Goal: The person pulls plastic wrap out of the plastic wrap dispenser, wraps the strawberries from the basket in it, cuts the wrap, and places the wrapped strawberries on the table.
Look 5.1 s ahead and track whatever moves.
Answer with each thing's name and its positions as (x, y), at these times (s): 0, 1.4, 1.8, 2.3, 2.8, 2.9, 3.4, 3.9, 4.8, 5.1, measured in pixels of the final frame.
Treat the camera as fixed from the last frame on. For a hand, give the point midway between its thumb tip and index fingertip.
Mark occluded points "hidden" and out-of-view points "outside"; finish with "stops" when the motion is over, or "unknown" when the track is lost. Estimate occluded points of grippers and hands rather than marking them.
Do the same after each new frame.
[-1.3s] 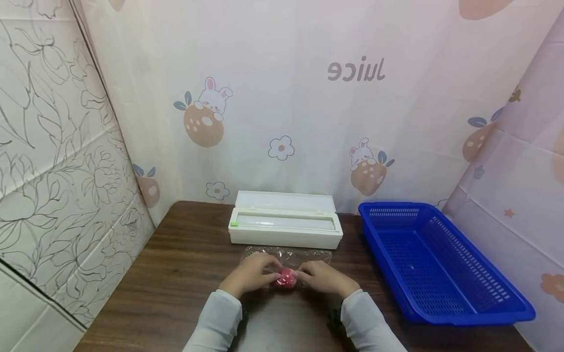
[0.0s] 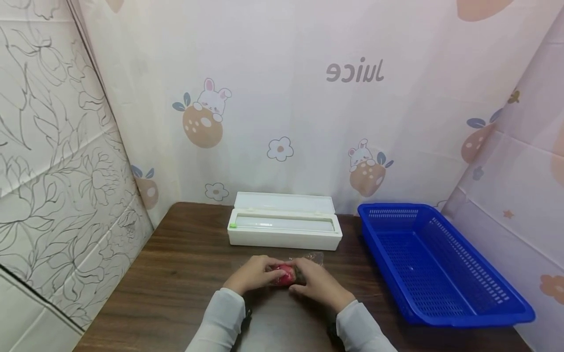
right hand: (296, 277) (295, 270) (294, 269) (294, 275) (293, 277) (293, 277) (296, 282) (295, 279) (296, 264) (297, 267)

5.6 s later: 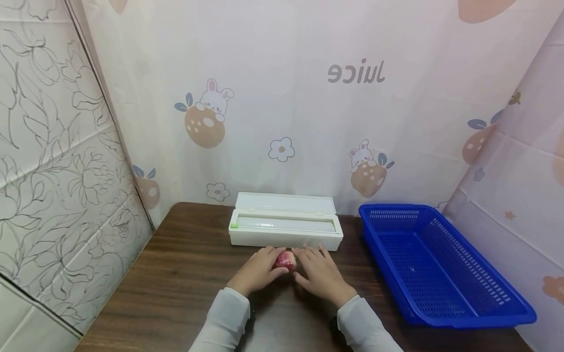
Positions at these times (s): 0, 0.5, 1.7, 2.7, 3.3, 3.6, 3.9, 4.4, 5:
red strawberry: (285, 261) (285, 253) (288, 238) (293, 237) (293, 241) (289, 240) (288, 240) (291, 243) (293, 246)
clear plastic wrap sheet: (286, 260) (286, 252) (291, 238) (293, 237) (293, 241) (289, 240) (291, 240) (291, 243) (292, 246)
left hand: (295, 261) (297, 253) (301, 239) (304, 238) (304, 242) (300, 241) (299, 242) (302, 245) (303, 247)
right hand: (301, 263) (304, 252) (316, 244) (298, 238) (291, 254) (301, 251) (317, 235) (309, 241) (305, 248)

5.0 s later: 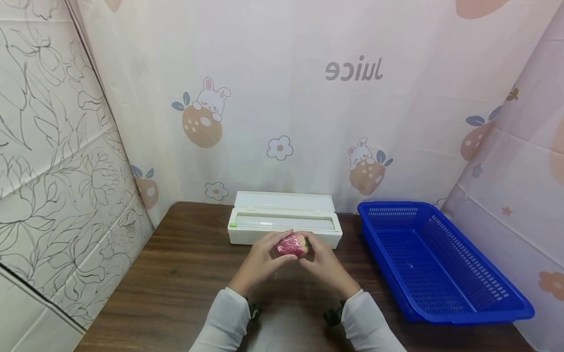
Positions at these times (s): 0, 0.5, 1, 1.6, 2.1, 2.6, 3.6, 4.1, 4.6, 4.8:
left hand: (303, 246) (304, 247) (303, 249) (300, 246) (291, 239) (286, 238) (290, 243) (295, 245) stops
right hand: (304, 248) (302, 246) (303, 242) (302, 246) (305, 242) (301, 241) (301, 238) (299, 243) (294, 240) (292, 244)

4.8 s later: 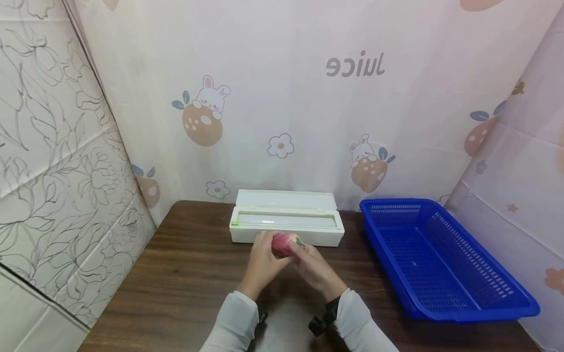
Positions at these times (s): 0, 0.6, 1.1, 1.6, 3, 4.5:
red strawberry: (285, 244) (285, 250) (286, 249) (289, 249) (289, 255) (285, 263)
clear plastic wrap sheet: (285, 244) (285, 250) (286, 249) (289, 249) (289, 255) (285, 263)
left hand: (299, 247) (297, 253) (299, 253) (288, 253) (297, 258) (290, 267)
right hand: (294, 242) (295, 252) (300, 251) (303, 251) (298, 257) (300, 264)

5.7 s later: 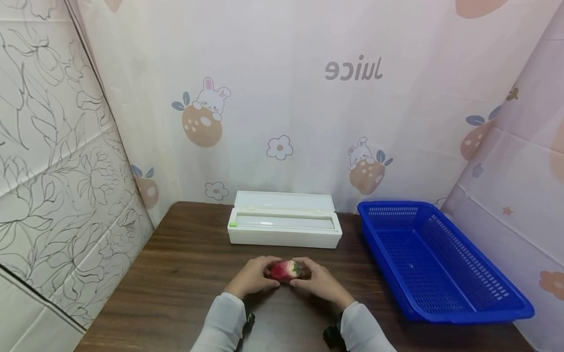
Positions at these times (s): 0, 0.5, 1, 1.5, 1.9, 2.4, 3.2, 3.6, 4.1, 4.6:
right hand: (299, 272) (301, 269) (302, 269) (296, 273) (299, 271) (302, 272) (298, 269) (299, 265) (302, 260) unknown

